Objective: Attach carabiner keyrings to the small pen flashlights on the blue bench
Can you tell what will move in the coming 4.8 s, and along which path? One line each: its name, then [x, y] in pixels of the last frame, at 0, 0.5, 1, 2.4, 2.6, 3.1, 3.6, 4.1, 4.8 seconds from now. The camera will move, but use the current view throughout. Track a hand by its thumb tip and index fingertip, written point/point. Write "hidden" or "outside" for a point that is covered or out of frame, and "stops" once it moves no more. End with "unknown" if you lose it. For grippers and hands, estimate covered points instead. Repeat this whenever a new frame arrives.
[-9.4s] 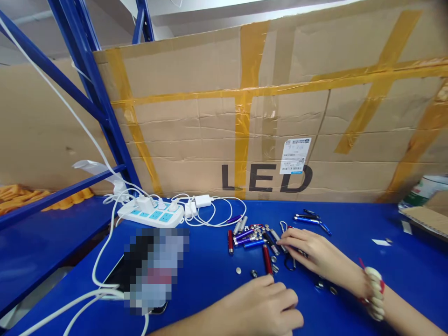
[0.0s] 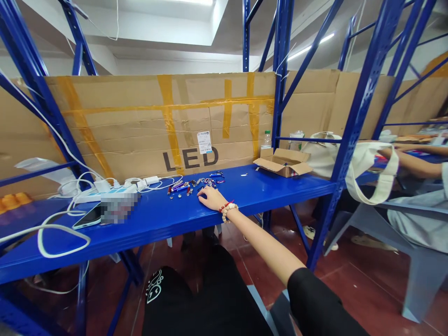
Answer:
right hand: [200, 197]/[197, 196] [200, 198]/[198, 196] [200, 194]/[197, 195] [201, 193]/[198, 191] [202, 193]/[198, 192] [203, 192]/[203, 187] [203, 191]/[208, 187] [208, 190]/[204, 187] [208, 189]/[202, 187]

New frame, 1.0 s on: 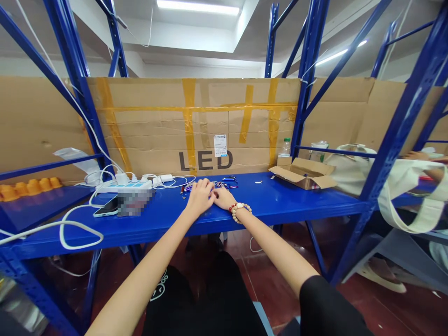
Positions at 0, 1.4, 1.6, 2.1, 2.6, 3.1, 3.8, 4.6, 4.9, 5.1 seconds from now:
left hand: [212, 193]/[214, 191] [203, 198]/[205, 196] [200, 198]/[203, 197] [202, 197]/[204, 197] [198, 197]/[197, 194] [196, 188]/[194, 187] [188, 182]/[190, 185] [199, 189]/[195, 198] [201, 189]/[199, 194] [200, 189]/[200, 195]
right hand: [212, 197]/[209, 197] [214, 196]/[211, 194] [214, 196]/[211, 194] [216, 195]/[216, 190] [216, 195]/[221, 190] [220, 194]/[217, 190] [221, 193]/[215, 190] [216, 194]/[211, 191] [211, 188]/[208, 185] [205, 188]/[203, 187]

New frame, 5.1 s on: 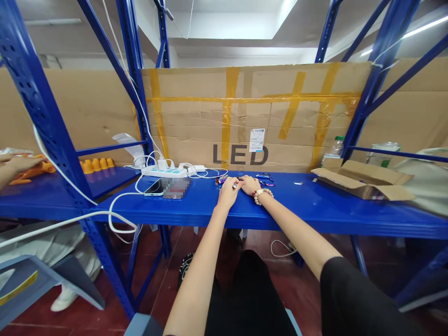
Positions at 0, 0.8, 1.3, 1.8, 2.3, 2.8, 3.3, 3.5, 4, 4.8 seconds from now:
left hand: [242, 181]/[240, 188] [235, 175]/[236, 190] [242, 180]/[237, 191] [233, 177]/[236, 181] [232, 181]/[234, 178] [230, 179]/[232, 177] [233, 180]/[235, 179] [233, 180]/[235, 178] [236, 181]/[237, 180] [237, 180]/[239, 182]
right hand: [241, 182]/[238, 180] [244, 180]/[238, 173] [238, 182]/[240, 185] [243, 183]/[242, 186] [233, 174]/[232, 175] [233, 175]/[231, 176] [233, 187]/[231, 186] stops

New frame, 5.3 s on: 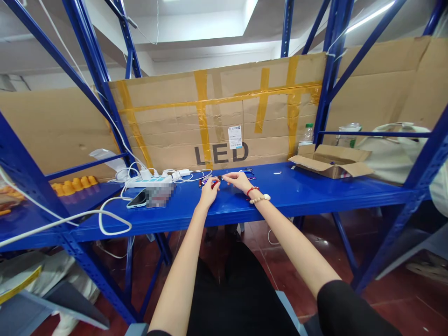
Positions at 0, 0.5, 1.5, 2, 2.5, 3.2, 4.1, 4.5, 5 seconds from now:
left hand: [219, 183]/[220, 182] [221, 182]/[223, 181] [221, 184]/[225, 184] [224, 187]/[227, 190] [224, 187]/[228, 185] [222, 186]/[226, 183] stops
right hand: [223, 179]/[222, 179] [222, 179]/[221, 178] [222, 184]/[220, 180] [225, 188]/[226, 187] [224, 187]/[227, 187] [221, 191]/[228, 191] [222, 181]/[224, 188] [223, 182]/[226, 189] [222, 183]/[224, 185]

